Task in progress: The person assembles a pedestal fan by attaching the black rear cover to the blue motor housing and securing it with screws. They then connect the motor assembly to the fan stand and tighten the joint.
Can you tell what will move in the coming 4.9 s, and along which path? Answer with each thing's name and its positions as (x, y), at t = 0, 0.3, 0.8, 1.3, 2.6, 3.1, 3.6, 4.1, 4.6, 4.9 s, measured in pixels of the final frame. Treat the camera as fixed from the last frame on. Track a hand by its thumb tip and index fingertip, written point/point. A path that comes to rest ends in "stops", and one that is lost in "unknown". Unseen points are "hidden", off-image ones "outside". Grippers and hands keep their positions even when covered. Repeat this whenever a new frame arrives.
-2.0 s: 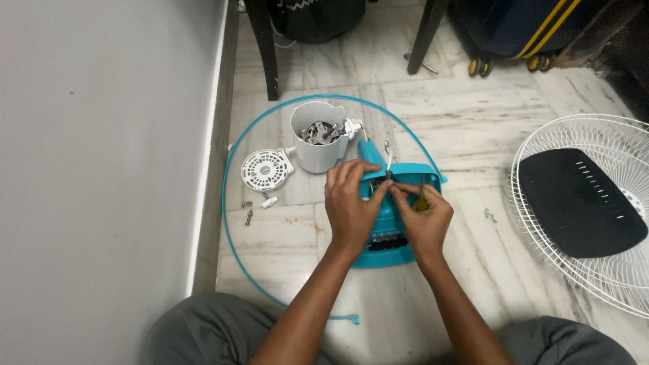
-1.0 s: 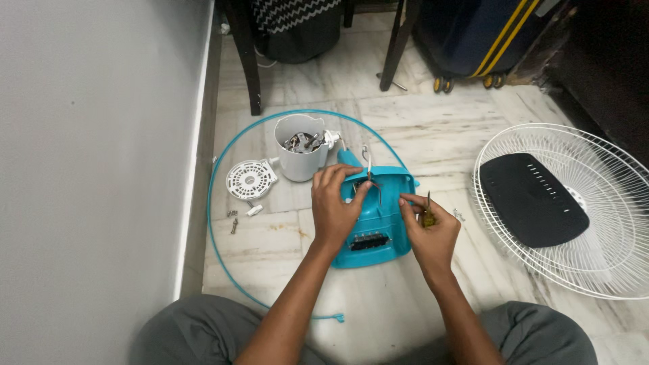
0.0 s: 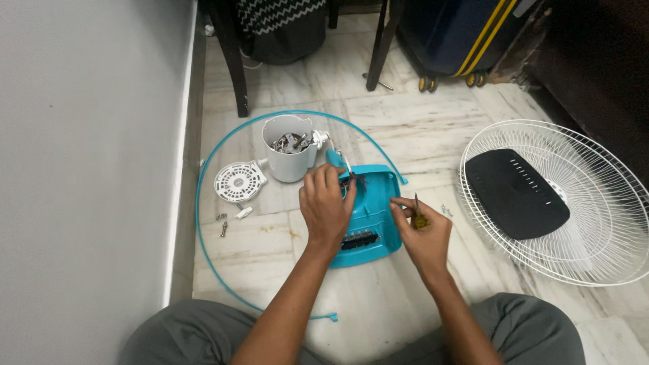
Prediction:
teal fan base housing: (364, 214) (370, 214) (374, 211) (376, 212) (331, 205) (351, 157) (359, 159) (356, 156) stops
black cover plate: (516, 194) (516, 194) (514, 193) (520, 193) (380, 188) (367, 205) (362, 212) (364, 207) (366, 202) (366, 201)
yellow-handled screwdriver: (418, 216) (473, 197) (520, 218) (558, 235) hidden (372, 244) (416, 229) (417, 227) (420, 221) (420, 221)
left hand: (353, 181)/(341, 172) (357, 183)/(344, 172) (361, 185)/(348, 170) (363, 187)/(350, 172) (323, 176)/(325, 165) (335, 184)/(331, 161) (330, 187)/(323, 161) (326, 185)/(324, 162) (332, 181)/(326, 162) (335, 180)/(325, 159)
right hand: (393, 205)/(394, 196) (450, 188)/(454, 185) (529, 225)/(536, 230) (531, 220)/(536, 224) (388, 242)/(389, 244) (390, 248)/(377, 235) (390, 223)/(405, 211) (392, 221)/(404, 210) (395, 214)/(407, 204) (394, 214)/(406, 202)

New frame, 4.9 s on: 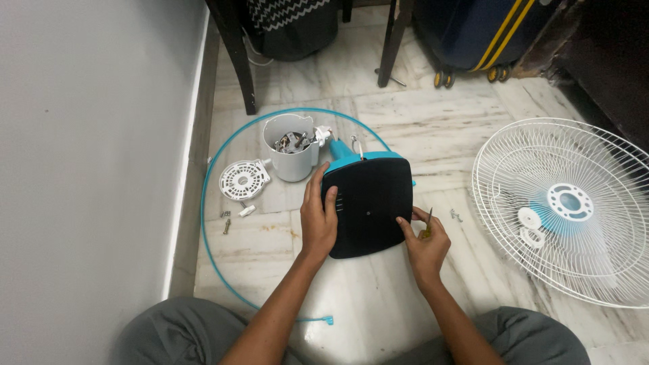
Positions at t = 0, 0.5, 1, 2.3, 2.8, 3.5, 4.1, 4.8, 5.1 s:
teal fan base housing: (357, 158) (357, 159) (356, 158) (354, 160) (356, 160) (354, 168) (367, 168) stops
black cover plate: (368, 208) (368, 208) (368, 207) (360, 210) (363, 210) (363, 219) (367, 220) (365, 224) (362, 223)
yellow-handled screwdriver: (426, 229) (427, 227) (424, 228) (411, 225) (409, 232) (416, 225) (416, 219) (449, 221) (472, 230)
left hand: (334, 186)/(326, 163) (330, 185)/(326, 165) (334, 186)/(327, 166) (338, 204)/(328, 194) (352, 221)/(335, 202) (350, 231)/(335, 205) (377, 200)/(343, 145) (378, 205)/(368, 170) (373, 205)/(360, 168)
right hand: (399, 221)/(412, 209) (398, 217)/(410, 210) (397, 211)/(409, 206) (392, 225)/(396, 217) (386, 233)/(399, 219) (387, 222)/(397, 206) (387, 220)/(394, 209) (433, 215)/(436, 213) (462, 231)/(471, 227)

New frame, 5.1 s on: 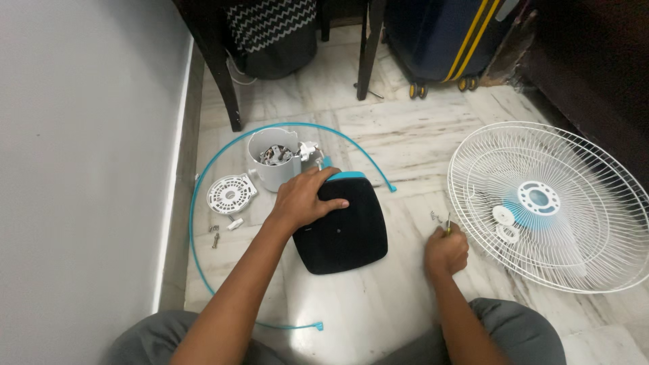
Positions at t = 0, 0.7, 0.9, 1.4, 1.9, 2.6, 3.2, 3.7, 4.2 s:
yellow-handled screwdriver: (447, 228) (439, 227) (444, 228) (396, 207) (396, 199) (402, 210) (395, 210) stops
small silver screw: hidden hidden (425, 220) (369, 189) (372, 184) (374, 187) stops
right hand: (438, 229)/(447, 225) (430, 225)/(435, 223) (425, 218)/(429, 216) (373, 194)/(374, 190) (374, 186)/(377, 184) (396, 217)/(405, 205) (388, 216)/(390, 199) (389, 217)/(390, 200) (389, 213)/(395, 203)

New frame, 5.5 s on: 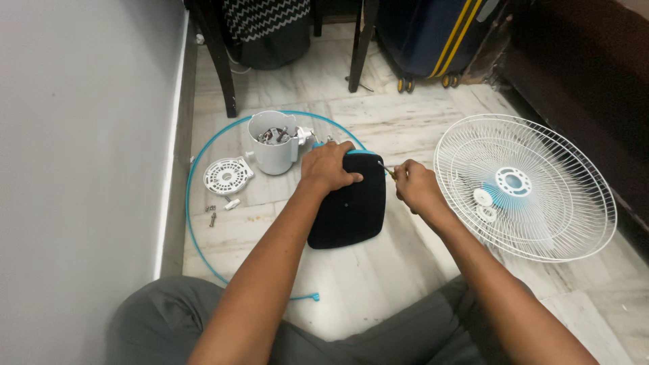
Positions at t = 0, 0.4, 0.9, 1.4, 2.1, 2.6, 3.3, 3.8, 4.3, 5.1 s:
teal fan base housing: (357, 152) (357, 152) (361, 154) (364, 152) (363, 151) (320, 163) (325, 163) (323, 163) (322, 164) (318, 158)
black cover plate: (347, 201) (348, 201) (348, 203) (352, 201) (353, 200) (358, 198) stops
yellow-handled screwdriver: (391, 172) (389, 172) (393, 175) (397, 169) (406, 171) (408, 170) (410, 164) (412, 170) (416, 166) (413, 170)
small silver screw: (379, 162) (378, 162) (382, 164) (386, 162) (387, 161) (391, 162) (396, 161) (393, 161) stops
left hand: (360, 180)/(349, 151) (359, 181)/(349, 150) (362, 183)/(353, 155) (366, 181)/(357, 154) (367, 180)/(360, 153) (369, 175)/(363, 156) (372, 174)/(367, 156) (370, 173)/(363, 157) stops
right hand: (396, 166)/(398, 177) (391, 178)/(394, 175) (397, 167)/(394, 184) (401, 177)/(405, 175) (402, 178)/(409, 172) (407, 167)/(408, 178) (414, 170)/(421, 170) (408, 162)/(405, 176) (412, 173)/(415, 166) (412, 167)/(407, 170)

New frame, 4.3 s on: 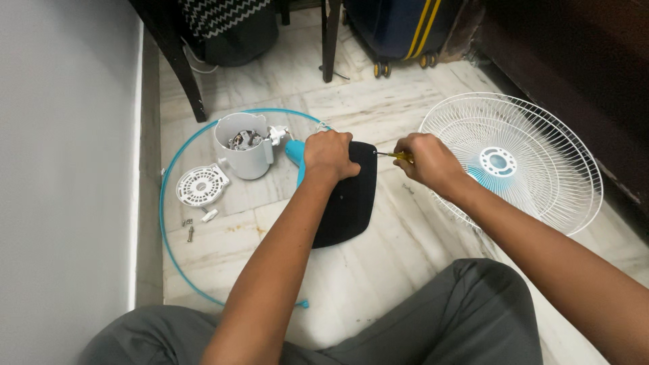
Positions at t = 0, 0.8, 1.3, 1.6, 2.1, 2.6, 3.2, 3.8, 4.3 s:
teal fan base housing: (300, 161) (294, 156) (293, 156) (295, 155) (292, 152) stops
yellow-handled screwdriver: (400, 155) (397, 160) (379, 155) (385, 155) (392, 162) (374, 153) (383, 156) (380, 153) (376, 153)
right hand: (396, 164)/(399, 155) (396, 156)/(391, 160) (400, 170)/(396, 163) (386, 160)/(390, 162) (388, 156)/(383, 164) (395, 166)/(389, 160) (380, 154)/(384, 163) (398, 167)/(397, 162) (397, 168)/(393, 162)

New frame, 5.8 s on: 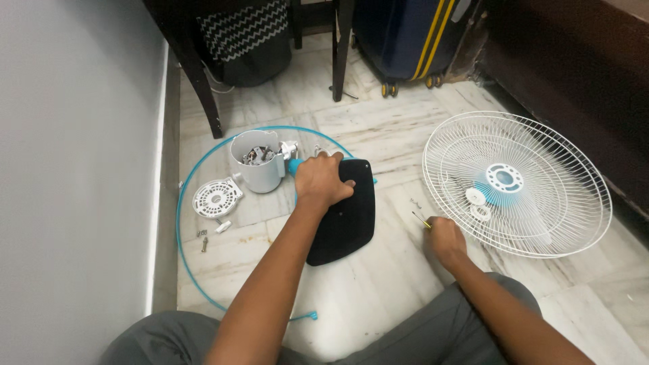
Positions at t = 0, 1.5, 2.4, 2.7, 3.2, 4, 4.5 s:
black cover plate: (340, 212) (331, 213) (326, 208) stops
yellow-handled screwdriver: (424, 221) (399, 207) (319, 187) (319, 184) (323, 176) (330, 196) (322, 192)
small silver screw: hidden (385, 196) (300, 181) (301, 179) (305, 177) stops
left hand: (351, 186)/(337, 164) (314, 204)/(289, 174) (307, 192)/(290, 164) (307, 192)/(291, 165) (309, 189)/(293, 163) stops
right hand: (427, 228)/(427, 227) (385, 198)/(387, 193) (303, 183)/(306, 180) (304, 180)/(307, 177) (305, 176)/(312, 177) (325, 198)/(330, 193) (318, 193)/(321, 187)

